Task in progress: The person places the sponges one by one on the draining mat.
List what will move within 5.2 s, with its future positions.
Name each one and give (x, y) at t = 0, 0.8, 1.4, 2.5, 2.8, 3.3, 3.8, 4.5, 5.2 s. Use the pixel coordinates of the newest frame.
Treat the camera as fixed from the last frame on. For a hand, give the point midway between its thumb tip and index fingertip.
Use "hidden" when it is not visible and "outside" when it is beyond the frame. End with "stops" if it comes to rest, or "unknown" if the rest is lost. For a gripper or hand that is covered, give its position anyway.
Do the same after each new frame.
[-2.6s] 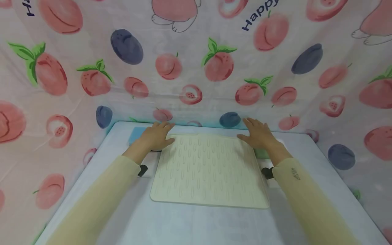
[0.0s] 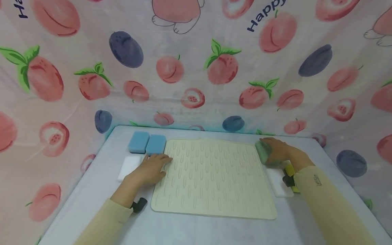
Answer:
green sponge: (265, 152) (264, 152) (263, 151) (256, 151) (253, 152) (248, 152) stops
right hand: (263, 151) (262, 152) (262, 149) (254, 150) (250, 150) (246, 151) stops

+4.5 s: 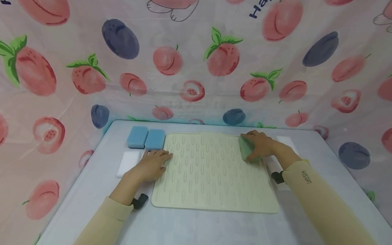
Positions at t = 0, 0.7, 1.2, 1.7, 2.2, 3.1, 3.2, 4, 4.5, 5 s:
right hand: (244, 147) (246, 146) (254, 143) (263, 142) (273, 144) (280, 145) stops

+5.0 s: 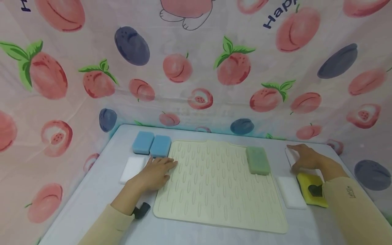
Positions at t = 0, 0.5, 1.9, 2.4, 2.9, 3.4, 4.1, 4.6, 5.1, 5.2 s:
white sponge: (293, 157) (293, 157) (290, 159) (286, 162) (282, 165) (277, 169) (272, 175) (269, 180) (266, 185) (266, 186)
right hand: (290, 158) (289, 157) (283, 159) (278, 162) (273, 164) (268, 169) (263, 175) (260, 180) (257, 185) (256, 186)

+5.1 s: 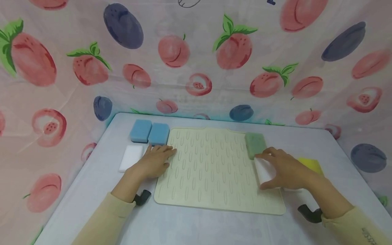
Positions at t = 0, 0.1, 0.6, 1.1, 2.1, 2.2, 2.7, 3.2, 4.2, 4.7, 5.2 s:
right hand: (256, 172) (255, 173) (253, 177) (252, 178) (251, 178) (251, 178) (251, 177) (254, 175) (280, 175) stops

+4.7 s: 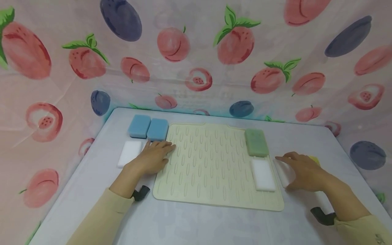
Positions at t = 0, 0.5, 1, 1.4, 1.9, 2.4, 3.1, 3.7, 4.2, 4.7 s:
white sponge: (285, 173) (285, 173) (284, 173) (284, 172) (285, 171) (285, 168) (281, 162) (274, 156) (268, 150) (260, 146)
right hand: (281, 174) (279, 173) (279, 173) (279, 172) (278, 169) (277, 166) (272, 159) (265, 154) (258, 148) (250, 144)

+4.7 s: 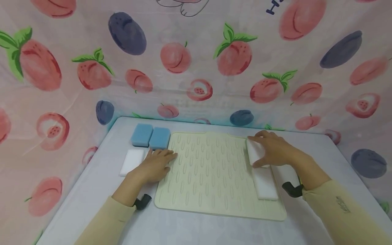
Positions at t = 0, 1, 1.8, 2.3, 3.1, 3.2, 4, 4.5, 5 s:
white sponge: (257, 152) (246, 148) (240, 147) (237, 147) stops
right hand: (251, 151) (240, 147) (235, 146) (232, 146) (229, 147) (229, 148) (229, 148) (229, 148) (233, 146)

